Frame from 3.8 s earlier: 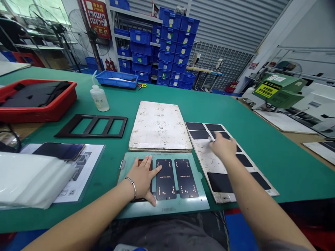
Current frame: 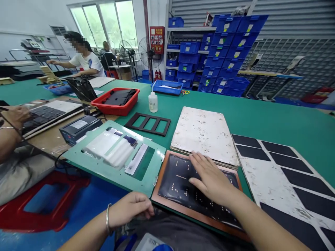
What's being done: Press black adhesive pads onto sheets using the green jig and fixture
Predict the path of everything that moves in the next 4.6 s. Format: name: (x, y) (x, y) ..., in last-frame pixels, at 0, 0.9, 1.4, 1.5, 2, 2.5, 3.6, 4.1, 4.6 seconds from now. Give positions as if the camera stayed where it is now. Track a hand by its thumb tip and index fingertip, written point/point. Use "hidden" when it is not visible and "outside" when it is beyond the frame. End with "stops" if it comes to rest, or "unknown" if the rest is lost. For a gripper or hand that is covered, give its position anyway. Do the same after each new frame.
green hinged jig plate: (115, 155) (115, 155) (115, 155) (115, 155) (115, 155) (115, 155) (115, 155) (165, 170) (215, 186)
black three-panel sheet: (195, 188) (202, 185) (204, 187) (205, 188) (226, 177) (239, 150) (204, 140) stops
black adhesive pad: (253, 153) (253, 153) (253, 153) (253, 153) (253, 153) (253, 153) (250, 149) (248, 149) (283, 150)
left hand: (154, 201)/(153, 211) (164, 174)/(164, 166) (182, 177)/(177, 180) (182, 183)/(178, 181) (223, 172)/(221, 173) (239, 135)/(238, 137) (185, 142)/(180, 143) unknown
right hand: (190, 180)/(188, 158) (169, 164)/(171, 170) (191, 181)/(190, 193) (196, 201)/(194, 214) (249, 217)/(219, 208) (284, 196)/(281, 191) (245, 151)/(251, 151) (239, 150)/(253, 142) (303, 144)/(312, 137)

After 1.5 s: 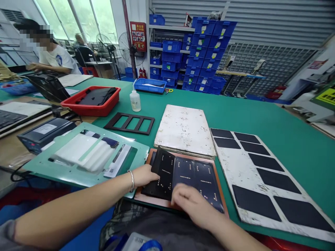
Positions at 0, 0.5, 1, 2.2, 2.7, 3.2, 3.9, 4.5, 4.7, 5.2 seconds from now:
green hinged jig plate: (89, 155) (89, 155) (89, 155) (89, 155) (145, 167) (193, 177) (182, 179) stops
black three-panel sheet: (183, 180) (199, 167) (207, 142) (184, 136) stops
black adhesive pad: (227, 143) (227, 143) (227, 143) (224, 140) (223, 141) (247, 138) (212, 179) (207, 180) stops
left hand: (163, 179)/(159, 178) (194, 163)/(193, 164) (203, 128)/(201, 129) (165, 139)/(161, 140) unknown
right hand: (173, 194)/(172, 206) (220, 199)/(196, 196) (244, 176)/(242, 172) (219, 142)/(224, 142) (215, 142)/(226, 134) (259, 132)/(265, 126) (215, 165)/(212, 159) (209, 173)/(205, 162) (202, 192)/(200, 171) (219, 133)/(221, 130)

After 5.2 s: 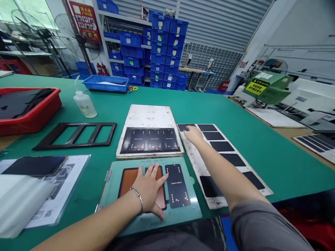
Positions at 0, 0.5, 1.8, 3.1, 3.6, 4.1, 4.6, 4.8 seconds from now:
black adhesive pad: (186, 128) (185, 128) (156, 188) (154, 203) stops
black adhesive pad: (211, 186) (211, 186) (211, 186) (211, 186) (216, 190) (241, 181) (145, 194) (117, 202)
left hand: (165, 221)/(168, 175) (163, 222)/(168, 175) (145, 220)/(146, 170) (150, 213)/(150, 173) (151, 211)/(150, 173) (150, 213)/(150, 173) (128, 228)/(127, 176) (122, 233)/(119, 185)
right hand: (184, 132)/(186, 128) (180, 130)/(187, 123) (157, 172)/(155, 166) (186, 198)/(184, 181) (207, 198)/(213, 178) (246, 175)/(254, 159) (160, 169)/(161, 151) (137, 173)/(138, 160)

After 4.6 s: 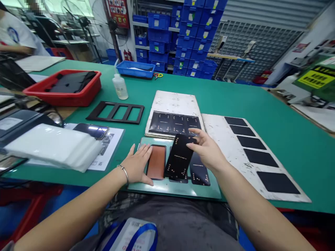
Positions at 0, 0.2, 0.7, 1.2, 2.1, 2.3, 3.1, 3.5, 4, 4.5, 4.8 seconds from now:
green hinged jig plate: (175, 169) (175, 169) (175, 169) (175, 169) (175, 169) (175, 169) (177, 167) (190, 156) (67, 152) (73, 150) (73, 150)
black adhesive pad: (181, 156) (158, 159) (152, 160) (151, 162) (154, 159) (156, 158) (157, 153) (157, 153) hidden hidden hidden
left hand: (156, 185)/(154, 148) (151, 187)/(147, 154) unknown
right hand: (188, 144)/(190, 130) (166, 145)/(166, 135) (159, 149)/(158, 143) (161, 157)/(158, 146) (156, 184)/(161, 161) (158, 181)/(161, 159) (197, 174)/(202, 148) (234, 141)/(228, 122) (168, 165)/(167, 145) (141, 160)/(140, 152) (139, 152)/(145, 156)

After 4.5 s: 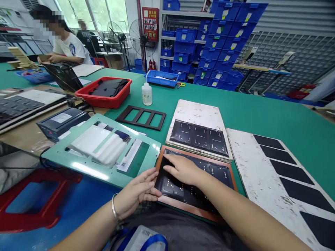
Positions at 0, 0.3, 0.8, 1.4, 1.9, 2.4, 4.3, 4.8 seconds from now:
black three-panel sheet: (195, 181) (195, 181) (197, 180) (214, 176) (220, 138) (200, 128) stops
black adhesive pad: (277, 155) (277, 155) (277, 155) (277, 155) (277, 155) (277, 155) (275, 152) (252, 147)
left hand: (155, 179)/(157, 168) (155, 180)/(158, 169) (162, 173)/(162, 166) (205, 180)/(207, 177) (202, 139)/(197, 138) (181, 126)/(178, 125) unknown
right hand: (164, 168)/(162, 158) (161, 158)/(166, 164) (173, 158)/(174, 165) (227, 229)/(201, 206) (255, 165)/(247, 164) (222, 140)/(228, 143) (263, 144)/(281, 143) (235, 149)/(249, 139)

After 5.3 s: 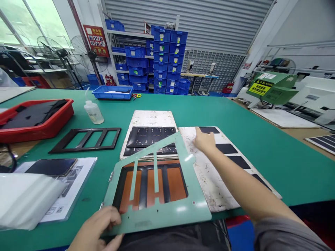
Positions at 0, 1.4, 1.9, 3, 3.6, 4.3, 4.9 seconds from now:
green hinged jig plate: (154, 185) (152, 193) stops
black adhesive pad: hidden (178, 185) (177, 185) (179, 192) stops
black adhesive pad: (209, 130) (209, 130) (209, 130) (209, 128) (170, 155) (152, 188) (154, 190)
left hand: (119, 231)/(117, 233) (165, 219)/(166, 172) (164, 223)/(169, 176) unknown
right hand: (195, 139)/(196, 129) (177, 172)/(174, 165) (170, 191)/(169, 176) (204, 131)/(207, 122) (177, 146)/(178, 130) (157, 174)/(156, 166) (158, 185)/(155, 170)

